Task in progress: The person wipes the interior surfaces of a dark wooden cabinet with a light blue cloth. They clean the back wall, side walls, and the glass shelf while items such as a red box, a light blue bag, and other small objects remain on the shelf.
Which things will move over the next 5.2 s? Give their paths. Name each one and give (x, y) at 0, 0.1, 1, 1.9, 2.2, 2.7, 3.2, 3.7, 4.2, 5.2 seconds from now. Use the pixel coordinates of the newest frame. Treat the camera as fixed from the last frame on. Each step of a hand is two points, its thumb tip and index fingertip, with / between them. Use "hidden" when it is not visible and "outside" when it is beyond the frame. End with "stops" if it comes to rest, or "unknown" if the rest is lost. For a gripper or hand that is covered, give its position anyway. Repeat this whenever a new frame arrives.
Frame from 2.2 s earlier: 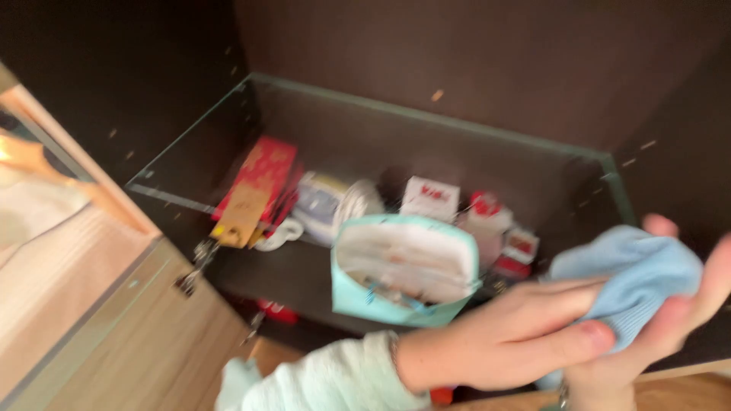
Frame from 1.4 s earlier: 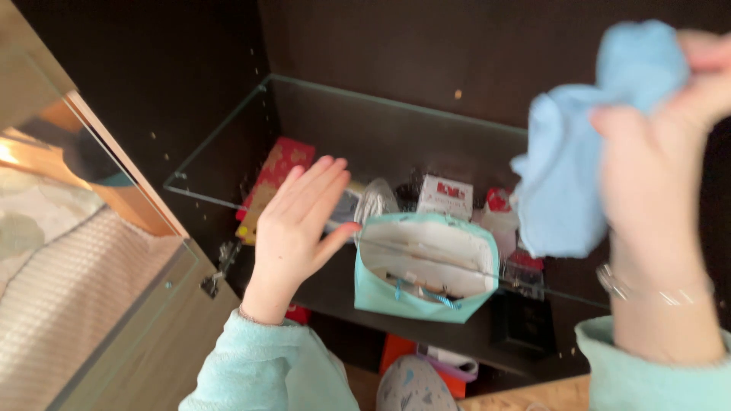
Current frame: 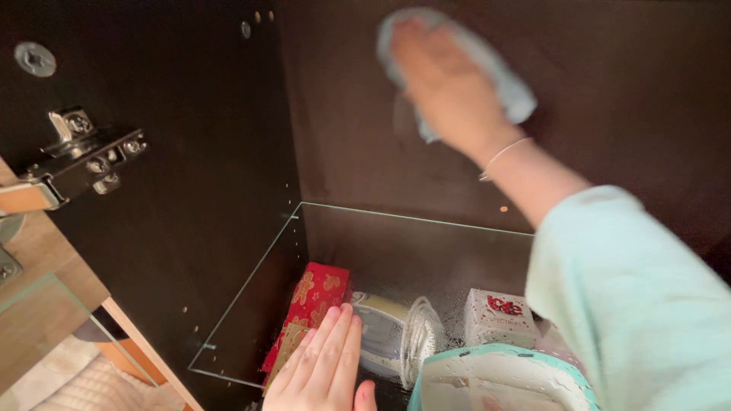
light blue cloth: (463, 66) (435, 110) (411, 98) (367, 71) (353, 147) (384, 174) (541, 190) (639, 105) (617, 160) (428, 154)
left hand: (369, 383)/(356, 317) (366, 380)/(356, 317) (374, 383)/(354, 313) (307, 274)/(288, 250) (293, 235)/(266, 213) (261, 246)/(256, 196) (267, 252)/(257, 208) (333, 273)/(324, 240) (363, 281)/(350, 240) (319, 289)/(313, 249)
right hand: (414, 89)/(399, 39) (417, 137)/(366, 113) (384, 121)/(346, 100) (334, 92)/(287, 56) (312, 169)/(294, 150) (362, 196)/(341, 186) (519, 210)/(486, 205) (577, 134)/(547, 109) (542, 187)/(523, 173) unknown

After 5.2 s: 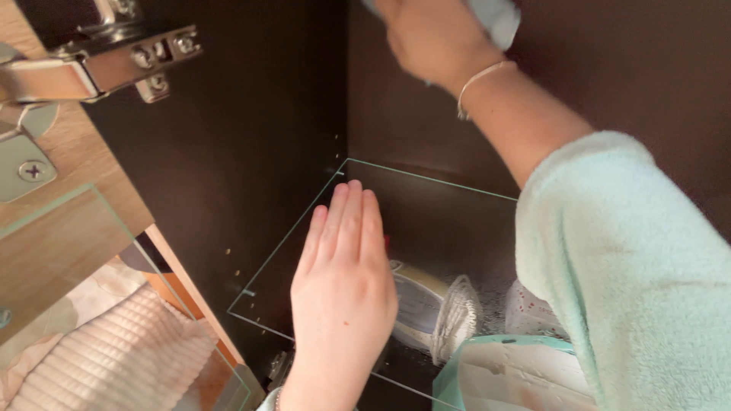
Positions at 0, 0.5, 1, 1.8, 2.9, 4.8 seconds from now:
light blue cloth: (500, 110) (415, 102) (450, 129) outside outside (551, 20)
left hand: (369, 241)/(367, 195) (360, 247)/(364, 193) (364, 242)/(367, 196) (362, 245)/(370, 210) (357, 254)/(366, 223) (632, 36)/outside

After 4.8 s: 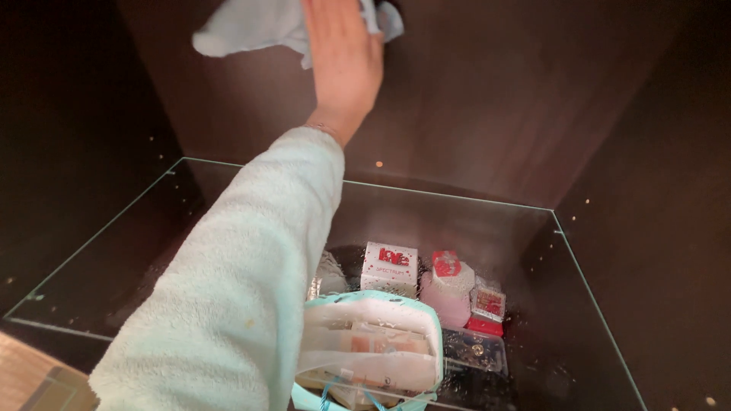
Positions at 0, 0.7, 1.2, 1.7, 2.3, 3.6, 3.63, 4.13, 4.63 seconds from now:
light blue cloth: (286, 25) (486, 32) (582, 71) (511, 166) (538, 65) (518, 188) (511, 188) (400, 182) (410, 195)
left hand: (365, 34)/(358, 3) (471, 19)/(548, 4) (534, 83)/(612, 92) (495, 173)/(488, 176) (465, 133)/(475, 142) (487, 189)/(485, 190) (485, 192)/(486, 191) (363, 213)/(388, 176) (391, 200)/(398, 150)

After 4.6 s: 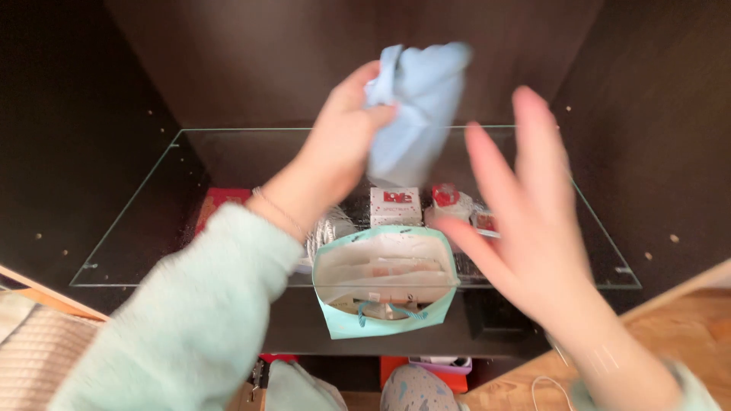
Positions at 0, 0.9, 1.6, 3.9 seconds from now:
light blue cloth: (416, 108) (574, 23) (417, 13) (214, 72)
left hand: (400, 115)/(399, 68) (289, 255)/(269, 207) (275, 247)/(251, 203) (193, 244)/(173, 203)
right hand: (441, 216)/(475, 130) outside/(511, 1) (382, 42)/outside (202, 103)/(164, 74)

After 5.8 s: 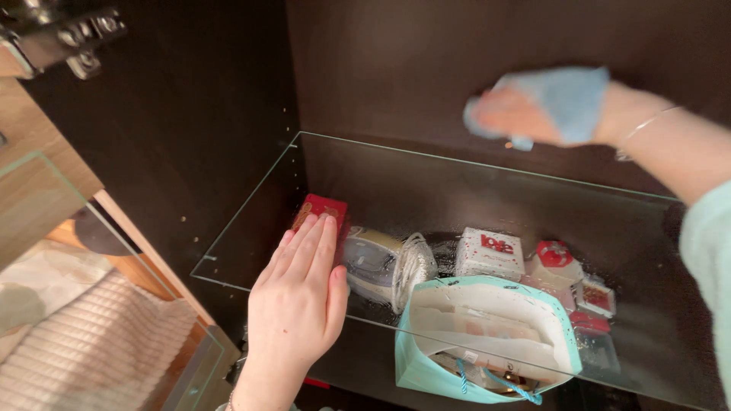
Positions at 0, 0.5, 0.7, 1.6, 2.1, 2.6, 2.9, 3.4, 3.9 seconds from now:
light blue cloth: (546, 103) (417, 123) (480, 131) (485, 137) outside (509, 97) outside (380, 99) outside
left hand: (336, 264)/(332, 222) (339, 270)/(329, 222) (337, 269)/(328, 220) (330, 242)/(310, 197) (325, 237)/(299, 187) (322, 238)/(299, 193) stops
right hand: (500, 122)/(477, 120) (397, 114)/(371, 117) (456, 153)/(426, 144) (447, 152)/(423, 144) outside (449, 110)/(440, 113) outside (377, 110)/(346, 100) (367, 2)/outside

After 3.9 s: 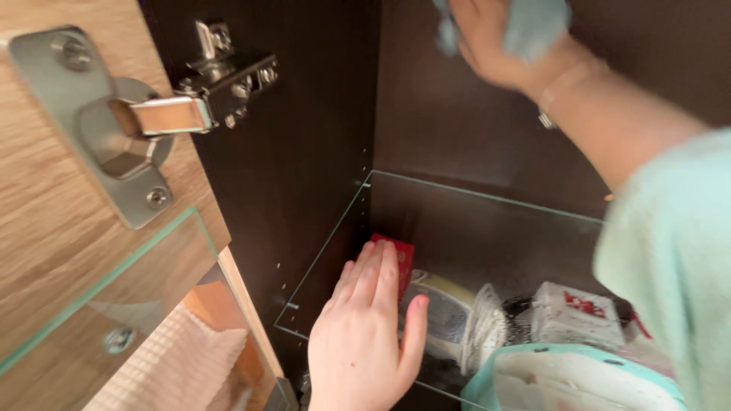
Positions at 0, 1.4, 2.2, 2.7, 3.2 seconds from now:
light blue cloth: (516, 23) (666, 73) (637, 51) (445, 125) (627, 171)
right hand: (465, 47)/(449, 4) (588, 95)/(588, 31) (568, 63)/(573, 34) (415, 141)/(395, 134) (585, 185)/(564, 183)

